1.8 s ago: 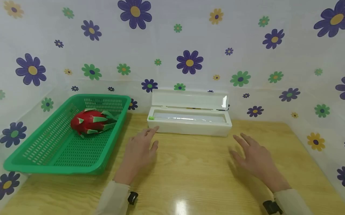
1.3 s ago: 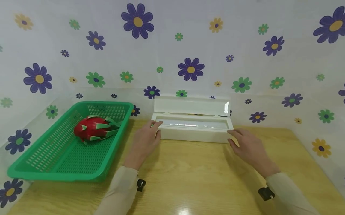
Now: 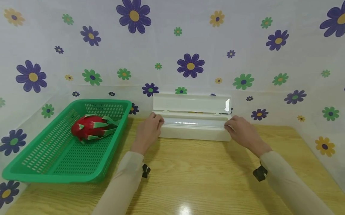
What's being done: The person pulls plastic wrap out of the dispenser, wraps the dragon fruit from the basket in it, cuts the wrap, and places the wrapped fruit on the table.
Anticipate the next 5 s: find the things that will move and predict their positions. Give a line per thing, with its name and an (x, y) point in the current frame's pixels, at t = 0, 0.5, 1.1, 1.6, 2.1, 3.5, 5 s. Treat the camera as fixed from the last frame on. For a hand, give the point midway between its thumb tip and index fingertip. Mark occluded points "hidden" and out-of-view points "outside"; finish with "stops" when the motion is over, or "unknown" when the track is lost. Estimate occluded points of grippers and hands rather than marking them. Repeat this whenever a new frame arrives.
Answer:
left hand: (158, 122) (160, 119) (159, 120) (158, 115) (158, 115) (156, 115) (156, 110)
right hand: (217, 127) (218, 124) (215, 126) (215, 121) (215, 118) (216, 118) (217, 113)

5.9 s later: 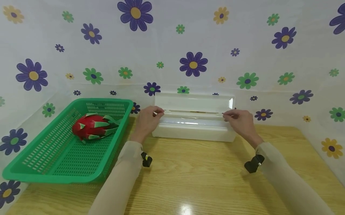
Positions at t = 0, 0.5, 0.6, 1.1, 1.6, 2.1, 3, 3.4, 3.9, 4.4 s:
clear plastic wrap: (194, 119) (194, 118) (194, 118) (194, 117) (193, 117) (194, 114) (195, 112) stops
left hand: (159, 112) (158, 109) (157, 109) (156, 107) (156, 105) (155, 103) (154, 100) (154, 97) (154, 95) (153, 94)
right hand: (216, 116) (217, 113) (217, 113) (218, 112) (218, 110) (220, 109) (221, 105) (222, 103) (223, 100) (224, 99)

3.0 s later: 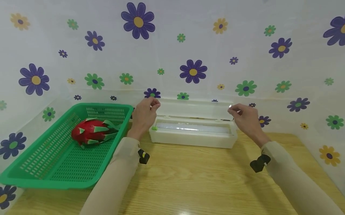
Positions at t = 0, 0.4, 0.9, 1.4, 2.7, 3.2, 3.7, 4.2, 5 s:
clear plastic wrap: (194, 117) (194, 115) (194, 115) (194, 114) (194, 114) (194, 114) (194, 113) (195, 111) (195, 110)
left hand: (155, 105) (154, 102) (154, 100) (154, 99) (155, 101) (155, 104) (153, 101) (152, 96) (151, 91)
right hand: (220, 111) (221, 109) (222, 106) (223, 104) (220, 109) (222, 109) (225, 106) (228, 102) (231, 99)

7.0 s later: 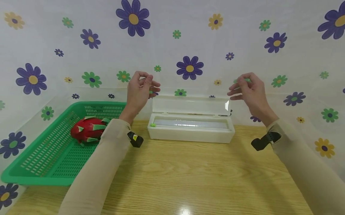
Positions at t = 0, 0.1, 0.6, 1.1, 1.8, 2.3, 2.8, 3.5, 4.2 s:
clear plastic wrap: (192, 102) (192, 101) (192, 99) (192, 98) (192, 96) (192, 95) (192, 93) (192, 90) (192, 88)
left hand: (148, 79) (148, 78) (147, 76) (147, 73) (146, 70) (146, 68) (146, 65) (146, 61) (145, 58)
right hand: (228, 81) (227, 80) (228, 77) (229, 75) (230, 71) (231, 69) (232, 66) (234, 62) (235, 57)

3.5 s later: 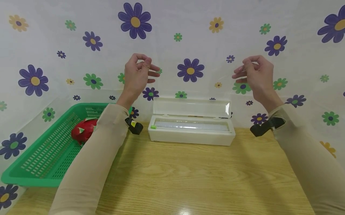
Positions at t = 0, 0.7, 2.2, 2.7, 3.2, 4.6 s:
clear plastic wrap: (193, 92) (193, 90) (193, 87) (193, 86) (193, 84) (193, 81)
left hand: (147, 63) (147, 60) (145, 54) (145, 51) (144, 50) (142, 41)
right hand: (234, 64) (235, 60) (237, 53) (238, 50) (239, 48) (242, 39)

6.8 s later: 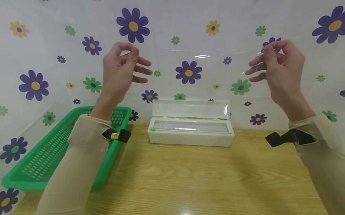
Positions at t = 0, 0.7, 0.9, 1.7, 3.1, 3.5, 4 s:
clear plastic wrap: (195, 84) (195, 87) (196, 91) (196, 105) (195, 132) (194, 150) (196, 168)
left hand: (136, 54) (134, 62) (133, 67) (135, 88) (141, 115) (145, 134) (152, 162)
right hand: (253, 52) (256, 57) (257, 61) (258, 79) (246, 111) (239, 130) (232, 159)

